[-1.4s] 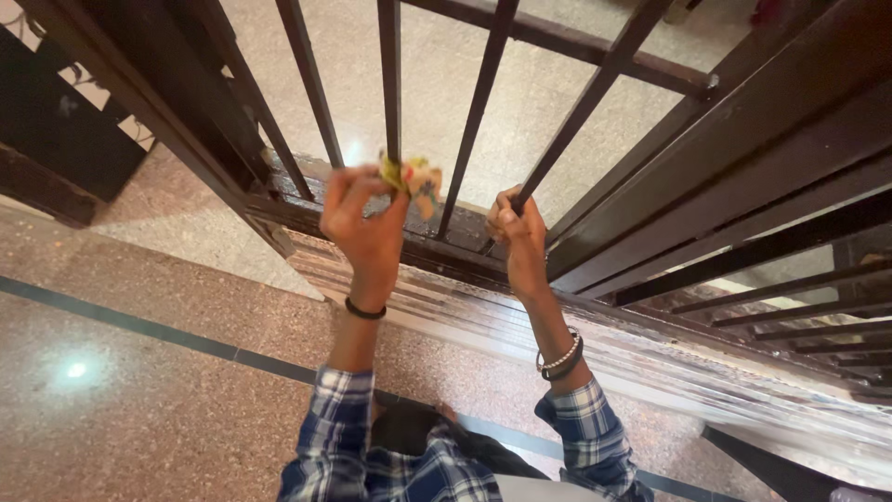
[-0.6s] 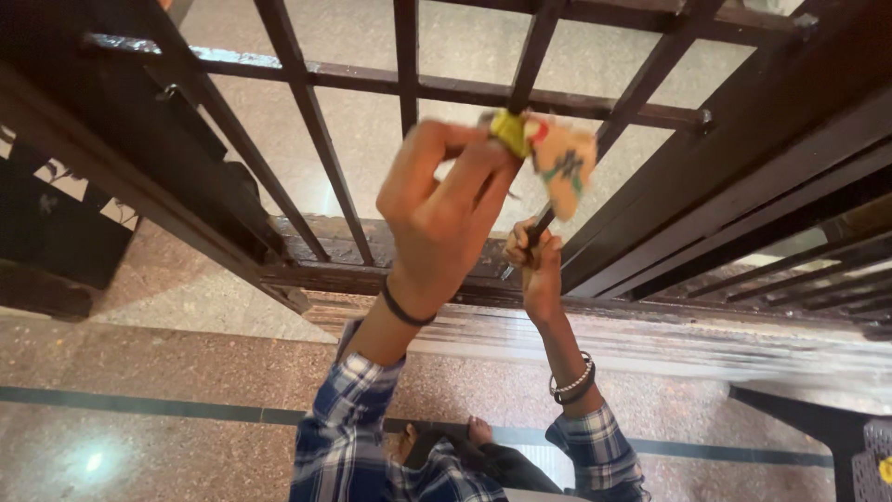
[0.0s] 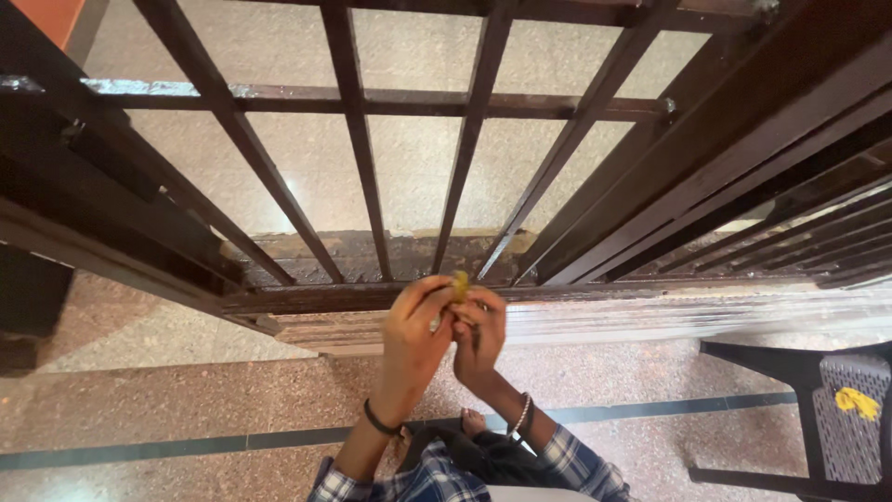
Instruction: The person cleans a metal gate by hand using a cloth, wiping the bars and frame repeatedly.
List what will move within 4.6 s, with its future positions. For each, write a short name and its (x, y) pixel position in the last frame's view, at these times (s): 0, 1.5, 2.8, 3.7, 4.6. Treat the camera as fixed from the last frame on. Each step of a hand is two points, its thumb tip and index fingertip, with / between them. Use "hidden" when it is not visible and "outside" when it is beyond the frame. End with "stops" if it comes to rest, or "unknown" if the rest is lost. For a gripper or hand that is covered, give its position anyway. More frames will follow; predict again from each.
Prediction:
small multicolored patterned cloth: (459, 289) (568, 119) (468, 247) (394, 190) (340, 268)
left hand: (452, 307)/(453, 288) (535, 203)/(538, 174) (458, 268)/(459, 255) (387, 185)/(382, 166) (340, 274)/(326, 266)
right hand: (457, 317)/(457, 301) (562, 178)/(574, 179) (476, 267)/(480, 252) outside (486, 284)/(512, 267)

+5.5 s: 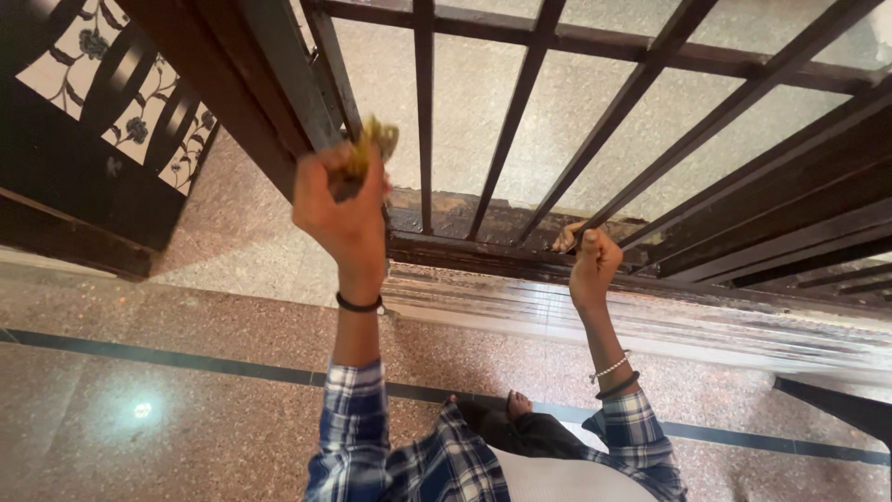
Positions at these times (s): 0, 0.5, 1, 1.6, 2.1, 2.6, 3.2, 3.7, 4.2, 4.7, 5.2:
small multicolored patterned cloth: (368, 151) (385, 225) (373, 65) (399, 216) (471, 241) (567, 261) (471, 264) (622, 287) (409, 241) (544, 261) hidden
left hand: (369, 145)/(351, 149) (386, 229)/(372, 222) (380, 61)/(361, 45) (403, 211)/(392, 205) (473, 244)/(469, 241) (569, 261)/(570, 254) (473, 279)/(483, 270) (604, 310)/(612, 290) (409, 260)/(405, 244) (524, 280)/(543, 265) (507, 261)/(509, 248)
right hand: (590, 230)/(566, 237) (575, 225)/(557, 235) (545, 225)/(535, 227) (538, 241)/(551, 248) (593, 308)/(582, 318) (574, 318)/(574, 305) (630, 341)/(619, 330) (634, 331)/(624, 324) (610, 323)/(602, 317) (575, 317)/(569, 311) (577, 327)/(570, 321)

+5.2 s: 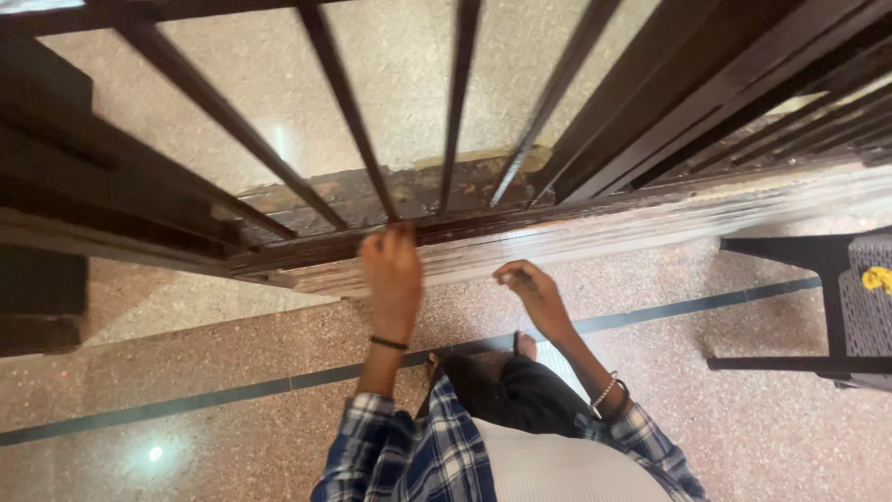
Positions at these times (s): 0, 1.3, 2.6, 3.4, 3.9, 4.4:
small multicolored patterned cloth: hidden (566, 170) (619, 176) (730, 177) (682, 138) (687, 106)
left hand: (412, 238)/(409, 224) (513, 304)/(512, 292) (473, 309)/(472, 299) (614, 233)/(601, 207) (706, 90)/(684, 51) (681, 79)/(662, 83)
right hand: (505, 278)/(498, 274) (567, 234)/(563, 191) (616, 209)/(625, 176) (726, 187)/(741, 159) (674, 144)/(671, 126) (712, 84)/(675, 94)

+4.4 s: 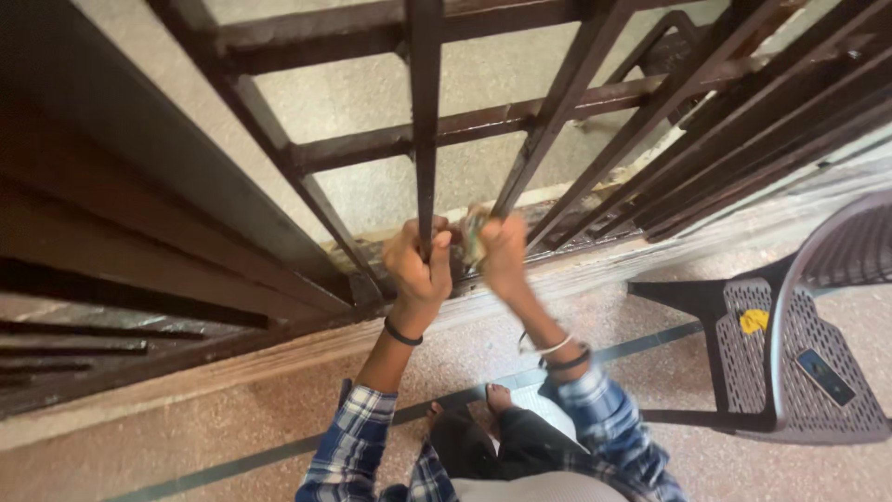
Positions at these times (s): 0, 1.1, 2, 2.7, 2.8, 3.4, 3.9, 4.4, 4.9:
small multicolored patterned cloth: (474, 237) (537, 223) (672, 159) (618, 276) (643, 241) (607, 227) (731, 190) (718, 179) (615, 233)
left hand: (445, 226)/(441, 223) (423, 229)/(428, 234) (418, 240)/(432, 247) (407, 249)/(414, 252) (406, 249)/(413, 250) (407, 244)/(416, 247) (389, 249)/(390, 251) (395, 257)/(395, 254) (392, 248)/(391, 253)
right hand: (485, 222)/(467, 222) (509, 201)/(503, 192) (634, 113)/(615, 121) (621, 248)/(629, 235) (638, 209)/(688, 191) (592, 197)/(569, 193) (725, 150)/(818, 143) (711, 133)/(709, 128) (612, 206)/(609, 197)

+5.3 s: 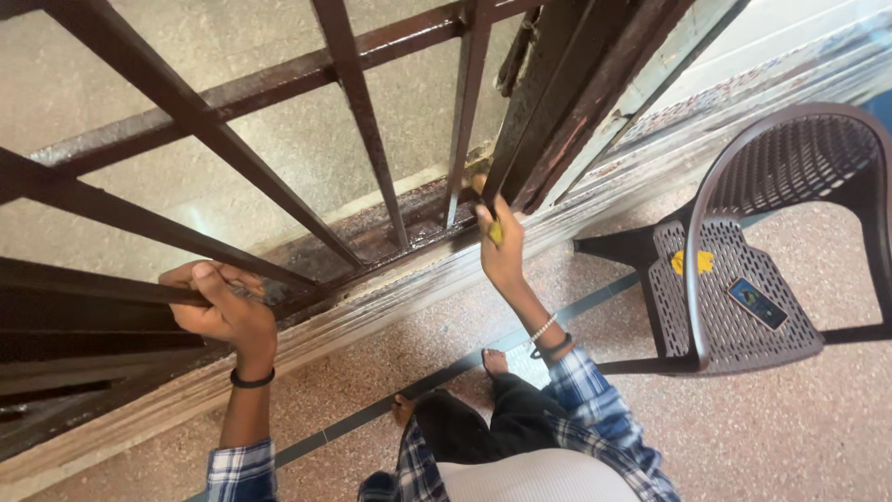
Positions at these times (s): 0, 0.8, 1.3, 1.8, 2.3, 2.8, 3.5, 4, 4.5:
small multicolored patterned cloth: (493, 227) (449, 314) (448, 220) (460, 232) (463, 226) (450, 245) (369, 292) (321, 342) (285, 295)
left hand: (198, 267)/(211, 270) (443, 326)/(435, 302) (349, 358)/(346, 337) (355, 364)/(357, 345) (384, 365)/(385, 349) (389, 367)/(391, 355) (307, 386)/(304, 367) (295, 354)/(286, 330) (299, 305)/(265, 281)
right hand: (481, 207)/(482, 182) (455, 327)/(439, 303) (452, 245)/(447, 227) (474, 239)/(471, 218) (475, 246)/(475, 215) (440, 267)/(466, 236) (348, 322)/(364, 267) (343, 364)/(330, 309) (364, 324)/(358, 287)

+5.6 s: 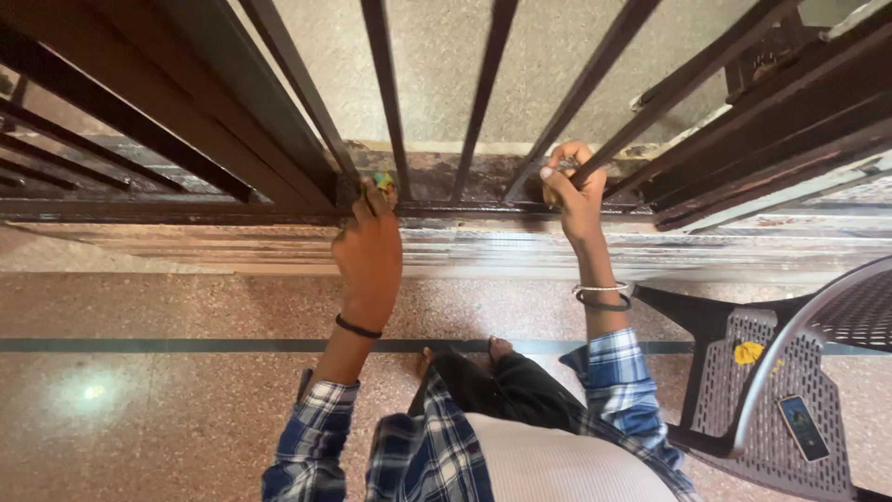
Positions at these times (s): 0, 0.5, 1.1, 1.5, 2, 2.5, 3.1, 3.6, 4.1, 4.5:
small multicolored patterned cloth: (376, 188) (394, 222) (444, 201) (391, 218) (421, 225) (498, 216) (478, 254) (477, 227) (490, 220) (505, 215)
left hand: (387, 199)/(364, 182) (407, 229)/(397, 211) (459, 217)/(451, 185) (414, 238)/(406, 203) (432, 245)/(438, 222) (496, 237)/(508, 218) (458, 249)/(464, 232) (438, 325)/(457, 319) unknown
right hand: (548, 171)/(556, 167) (548, 171)/(558, 169) (548, 190)/(559, 184) (551, 185)/(550, 187) (551, 181)/(552, 186) (540, 179)/(541, 174) (490, 256)/(504, 245) (472, 237)/(479, 208) (491, 236)/(491, 197) (496, 227)/(498, 189)

